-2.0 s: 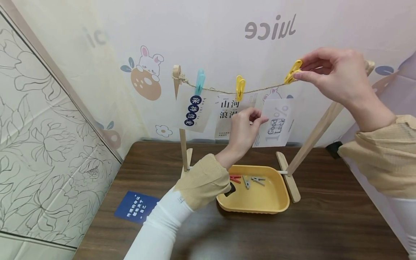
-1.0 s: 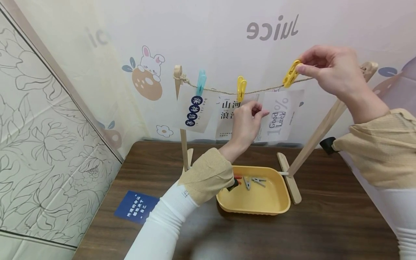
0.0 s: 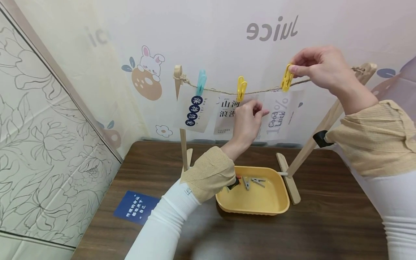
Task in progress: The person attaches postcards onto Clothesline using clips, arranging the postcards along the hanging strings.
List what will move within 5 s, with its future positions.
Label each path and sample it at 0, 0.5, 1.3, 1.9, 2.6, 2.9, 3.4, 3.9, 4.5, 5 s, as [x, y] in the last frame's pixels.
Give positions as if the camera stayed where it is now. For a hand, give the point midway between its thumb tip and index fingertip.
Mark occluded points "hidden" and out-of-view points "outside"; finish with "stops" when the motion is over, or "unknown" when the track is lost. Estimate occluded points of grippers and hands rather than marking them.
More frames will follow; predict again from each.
yellow clothespin: [287, 78] [285, 82] [284, 84] stops
left hand: [274, 110] [273, 110] [273, 109] [270, 108] [269, 109] [268, 111] [263, 119] [256, 137] [243, 156] [237, 168]
right hand: [297, 68] [294, 72] [292, 76] [294, 74] [293, 77] [296, 79] [313, 83] [316, 107] [306, 138] [288, 163]

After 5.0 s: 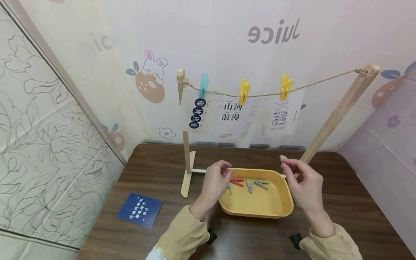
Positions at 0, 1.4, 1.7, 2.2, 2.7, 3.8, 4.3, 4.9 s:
left hand: [239, 170] [229, 193] stops
right hand: [291, 165] [263, 187] [260, 185] [259, 187] [258, 187] [253, 186] [256, 185] [259, 185]

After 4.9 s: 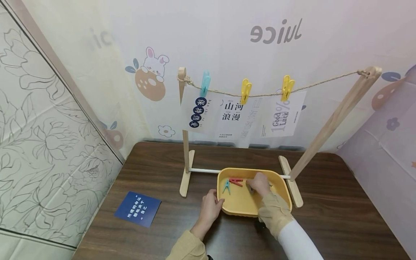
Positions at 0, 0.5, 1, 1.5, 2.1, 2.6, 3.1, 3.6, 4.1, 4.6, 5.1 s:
gray clothespin: [250, 187] [250, 189] [253, 190] [259, 191] [262, 194] [263, 194] stops
left hand: [227, 196] [219, 194] [204, 199] [187, 202] [165, 208] [148, 212] [139, 216] [137, 218] [133, 217] [132, 216] [130, 213]
right hand: [258, 186] [258, 187] [261, 187] [270, 186] [275, 191] [275, 192] stops

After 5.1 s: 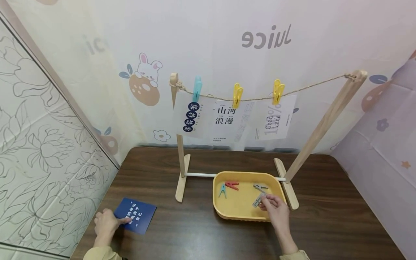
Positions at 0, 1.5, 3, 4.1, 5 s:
dark blue postcard: [134, 215] [136, 218] [137, 220] [135, 205] [149, 202]
left hand: [124, 220] [126, 222] [125, 221] [129, 206] [144, 198]

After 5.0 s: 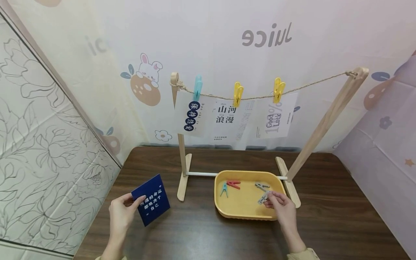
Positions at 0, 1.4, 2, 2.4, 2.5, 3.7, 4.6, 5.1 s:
gray clothespin: [264, 198] [279, 182] [286, 173] [294, 164] [296, 162] [321, 129] [341, 101] [344, 89]
dark blue postcard: [151, 200] [192, 194] [210, 187] [221, 185] [224, 183] [258, 169] [281, 156] [293, 149]
left hand: [146, 197] [189, 191] [208, 184] [220, 179] [224, 177] [260, 160] [281, 151] [295, 142]
right hand: [277, 194] [292, 182] [298, 172] [306, 164] [309, 161] [334, 126] [360, 99] [363, 84]

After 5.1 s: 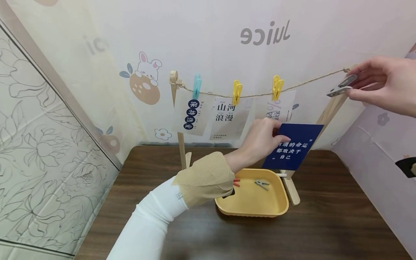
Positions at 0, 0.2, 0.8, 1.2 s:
gray clothespin: [342, 86] [340, 84] [344, 70] [345, 64]
dark blue postcard: [292, 147] [296, 142] [305, 124] [310, 118]
left hand: [294, 139] [299, 133] [307, 119] [312, 111]
right hand: [360, 81] [358, 78] [366, 61] [367, 54]

